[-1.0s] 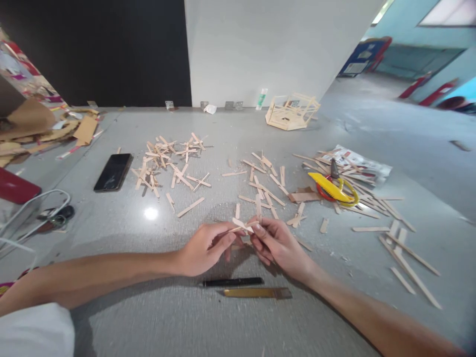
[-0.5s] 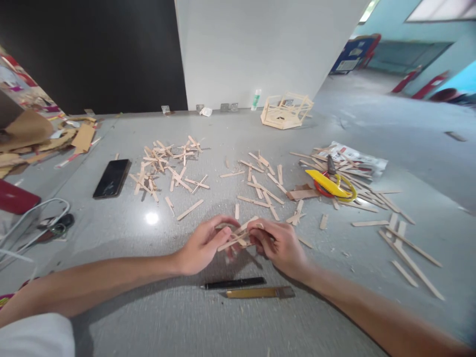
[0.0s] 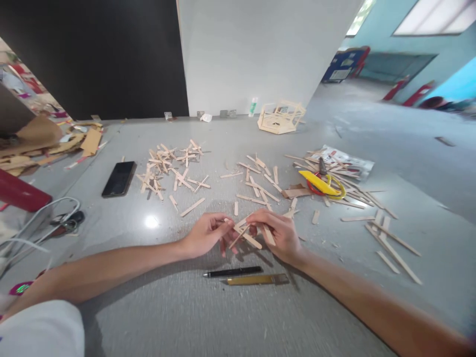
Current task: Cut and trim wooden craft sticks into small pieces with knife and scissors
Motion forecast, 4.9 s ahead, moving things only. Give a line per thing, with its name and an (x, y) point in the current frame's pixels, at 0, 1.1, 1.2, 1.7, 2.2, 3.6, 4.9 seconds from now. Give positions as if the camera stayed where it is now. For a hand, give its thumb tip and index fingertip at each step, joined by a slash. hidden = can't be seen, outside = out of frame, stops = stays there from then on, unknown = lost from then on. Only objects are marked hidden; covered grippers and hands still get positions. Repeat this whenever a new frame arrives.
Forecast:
crossed wooden craft sticks: (242, 233) (236, 225) (237, 225) (235, 226) (235, 229) (233, 234) (227, 239)
left hand: (240, 222)/(238, 234) (237, 214)/(234, 235) (236, 214)/(234, 234) (235, 214)/(231, 232) (235, 215)/(230, 230) (233, 221)/(230, 228) (233, 228)/(236, 226)
right hand: (258, 221)/(246, 223) (245, 217)/(242, 225) (248, 216)/(242, 219) (251, 218)/(240, 207) (251, 222)/(239, 208) (251, 229)/(241, 213) (239, 227)/(239, 228)

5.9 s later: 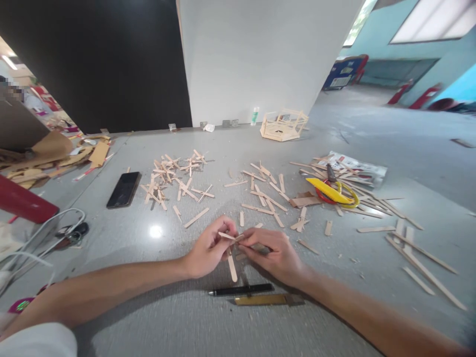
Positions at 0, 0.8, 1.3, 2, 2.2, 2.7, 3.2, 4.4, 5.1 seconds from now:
crossed wooden craft sticks: (231, 252) (240, 237) (241, 252) (239, 261) (241, 266) (241, 266) (243, 261) (245, 244) (240, 240)
left hand: (239, 232)/(232, 239) (235, 227)/(232, 218) (237, 238)/(242, 243) (240, 248)/(241, 252) (235, 253)/(241, 257) (232, 253)/(245, 255) (231, 249)/(245, 250) (235, 238)/(249, 228) (151, 195)/(157, 191)
right hand: (242, 246)/(242, 252) (249, 229)/(247, 232) (247, 245)/(245, 236) (259, 267)/(251, 255) (262, 264)/(249, 260) (266, 259)/(266, 267) (255, 223)/(251, 223) (255, 235)/(247, 236) (252, 237)/(246, 237)

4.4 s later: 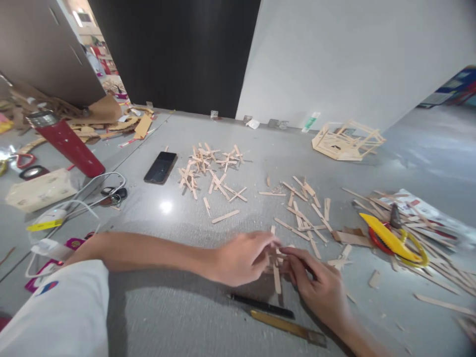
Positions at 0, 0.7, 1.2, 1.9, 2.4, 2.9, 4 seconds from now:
crossed wooden craft sticks: (276, 262) (269, 255) stops
left hand: (268, 253)/(285, 248) (185, 179)/(190, 176) unknown

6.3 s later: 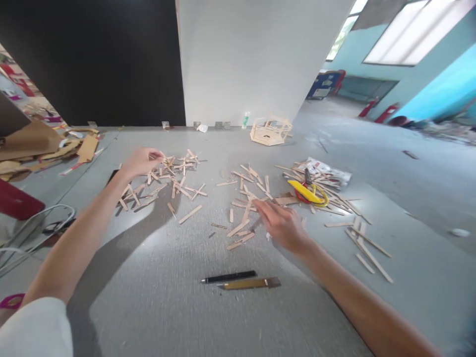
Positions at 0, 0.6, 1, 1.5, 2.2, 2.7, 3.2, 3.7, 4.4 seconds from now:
wooden craft stick star: (162, 155) (171, 164) stops
right hand: (262, 211)/(250, 204) (301, 192)/(295, 187) (302, 195)/(295, 183) (301, 191)/(293, 183) (270, 200)/(265, 201) (266, 203)/(263, 202) (277, 192)/(274, 194) (257, 218)/(257, 213) (266, 197)/(268, 210)

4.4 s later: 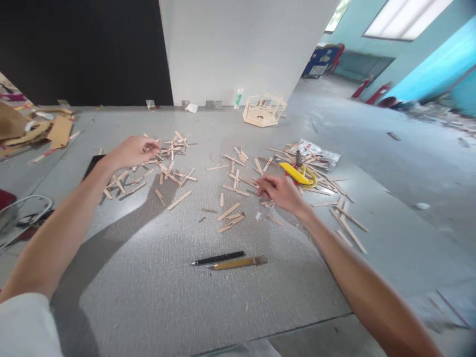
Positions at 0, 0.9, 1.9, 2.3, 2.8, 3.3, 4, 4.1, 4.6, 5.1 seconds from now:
left hand: (161, 152)/(161, 151) (162, 152)/(161, 152) (161, 153)/(160, 151) (159, 153)/(160, 152) (159, 153)/(160, 152) (157, 152)/(159, 152) (177, 164)/(176, 163) (192, 179)/(194, 180) (226, 229)/(229, 226) (222, 222)/(225, 226)
right hand: (256, 179)/(258, 192) (257, 182)/(248, 176) (246, 196)/(236, 193) (258, 183)/(251, 175) (248, 191)/(245, 194) (277, 173)/(274, 173) (273, 176)/(267, 175) unknown

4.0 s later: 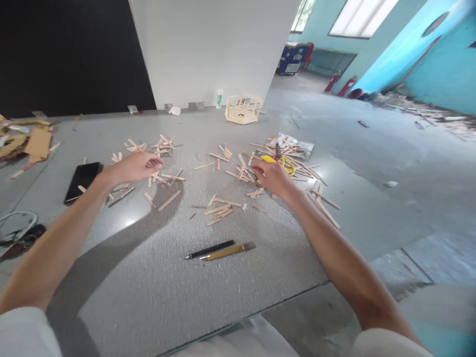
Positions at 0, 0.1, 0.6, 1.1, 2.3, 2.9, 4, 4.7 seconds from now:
yellow utility knife: (271, 161) (271, 161) (273, 163) (273, 164) (235, 148) stops
red and yellow handled scissors: (280, 162) (280, 162) (278, 161) (278, 162) (281, 161) (281, 161) (241, 174) (230, 188)
brown cardboard strip: (264, 178) (264, 178) (264, 178) (264, 178) (250, 171) (240, 167) (197, 190) (197, 190)
left hand: (164, 167)/(163, 166) (180, 179)/(182, 181) (216, 223)/(220, 220) (212, 218)/(215, 221) stops

